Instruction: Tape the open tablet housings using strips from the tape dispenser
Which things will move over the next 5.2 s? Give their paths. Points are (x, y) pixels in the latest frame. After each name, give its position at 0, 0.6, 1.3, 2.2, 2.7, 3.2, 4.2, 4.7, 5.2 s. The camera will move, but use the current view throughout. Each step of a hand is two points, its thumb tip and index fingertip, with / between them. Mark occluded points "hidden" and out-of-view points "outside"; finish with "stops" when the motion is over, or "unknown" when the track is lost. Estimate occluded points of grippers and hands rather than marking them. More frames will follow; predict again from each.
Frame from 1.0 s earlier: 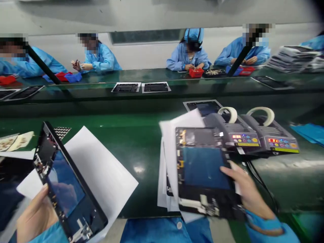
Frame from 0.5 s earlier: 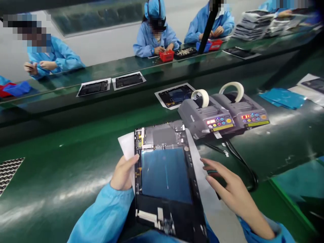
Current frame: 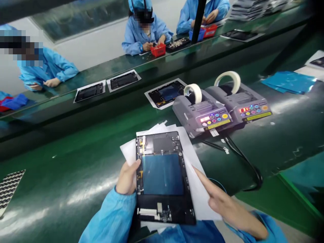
black tablet housing on white sheet: (163, 177) (170, 187) stops
small white tape strip: hidden (215, 132) (220, 147) (181, 174) (183, 165) (184, 167) (181, 172) (181, 174) hidden
left hand: (143, 159)/(143, 155) (144, 170)/(146, 166) (173, 163)/(170, 165) (175, 153)/(176, 156) (178, 159)/(179, 159) (178, 160)/(180, 160) (176, 159)/(177, 158) (177, 158)/(175, 160) (175, 157)/(175, 159)

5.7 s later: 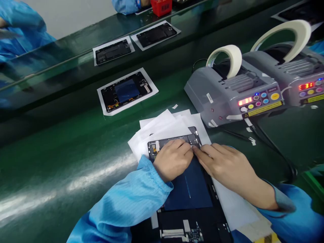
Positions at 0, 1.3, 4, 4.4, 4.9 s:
black tablet housing on white sheet: (184, 190) (183, 186) (67, 197) stops
small white tape strip: hidden (248, 122) (248, 122) (248, 121) (198, 156)
left hand: (191, 153)/(188, 155) (147, 137)/(150, 140) outside (158, 216)/(167, 214) (157, 178)/(157, 174)
right hand: (202, 153)/(196, 150) (207, 176)/(199, 171) (233, 189)/(231, 164) (247, 127)/(252, 118) (209, 159)/(202, 156)

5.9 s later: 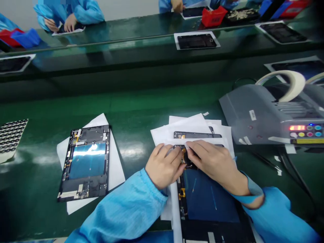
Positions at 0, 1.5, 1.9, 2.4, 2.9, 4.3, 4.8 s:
small white tape strip: (186, 145) hidden (181, 154) (184, 149) stops
small white tape strip: (290, 148) (290, 148) (290, 148) (283, 143) (280, 176) (192, 185) (190, 183)
left hand: (185, 163)/(184, 152) (183, 162)/(183, 152) (181, 160)/(182, 151) (176, 156)/(182, 148) (184, 161)/(186, 153) (183, 174)/(186, 165) (183, 179)/(188, 164)
right hand: (190, 148)/(187, 145) (190, 154)/(184, 151) (187, 164)/(181, 153) (280, 157)/(287, 147) (282, 185)/(275, 170) (193, 180)/(188, 158) (192, 178)/(186, 156)

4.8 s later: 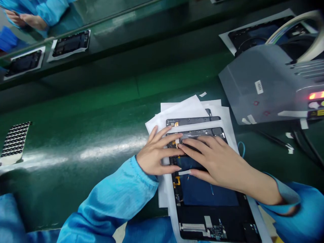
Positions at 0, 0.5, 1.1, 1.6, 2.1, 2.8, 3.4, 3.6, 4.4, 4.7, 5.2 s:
small white tape strip: (184, 173) (175, 155) (178, 155) hidden hidden (184, 150) hidden hidden hidden hidden hidden
small white tape strip: (304, 124) (304, 124) (304, 124) (304, 124) (304, 124) (311, 119) (219, 166) (222, 169) (224, 160) (222, 163) (235, 155)
left hand: (179, 168)/(183, 153) (182, 171)/(186, 153) (183, 172)/(186, 155) (182, 171)/(180, 158) (179, 169)/(181, 156) (174, 161)/(182, 153) (209, 141)/(205, 143) (212, 137)/(214, 141) (220, 148)/(214, 151) (219, 146)/(213, 149) (213, 153)/(217, 146)
right hand: (187, 167)/(181, 145) (198, 162)/(182, 158) (200, 160)/(185, 158) (199, 159)/(184, 156) unknown

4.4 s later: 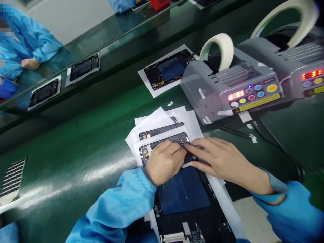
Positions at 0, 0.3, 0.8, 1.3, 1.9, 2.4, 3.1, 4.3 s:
small white tape strip: (187, 165) (188, 167) (193, 159) (188, 171) (186, 167) (186, 168) (186, 168) (185, 140)
left hand: (185, 154)/(184, 156) (184, 152)/(183, 154) (181, 159)/(184, 151) stops
right hand: (191, 159)/(186, 145) (192, 162)/(188, 150) (199, 157)/(191, 150) (193, 168)/(188, 155) (192, 162)/(186, 148) (191, 163)/(186, 148) (191, 164)/(186, 149) (195, 150)/(187, 144)

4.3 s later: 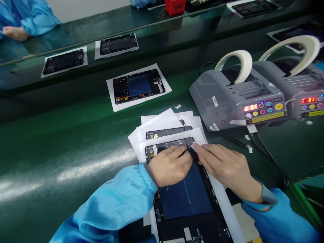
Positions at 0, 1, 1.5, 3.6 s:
black tablet housing on white sheet: (138, 86) (138, 86) (138, 86) (171, 160)
small white tape strip: (194, 143) (191, 151) (192, 154) hidden
left hand: (190, 162)/(193, 156) (189, 163)/(194, 158) (144, 143)/(144, 147) outside/(158, 225)
right hand: (203, 154)/(196, 147) (198, 164)/(192, 154) (204, 169)/(194, 160) (227, 164)/(221, 154)

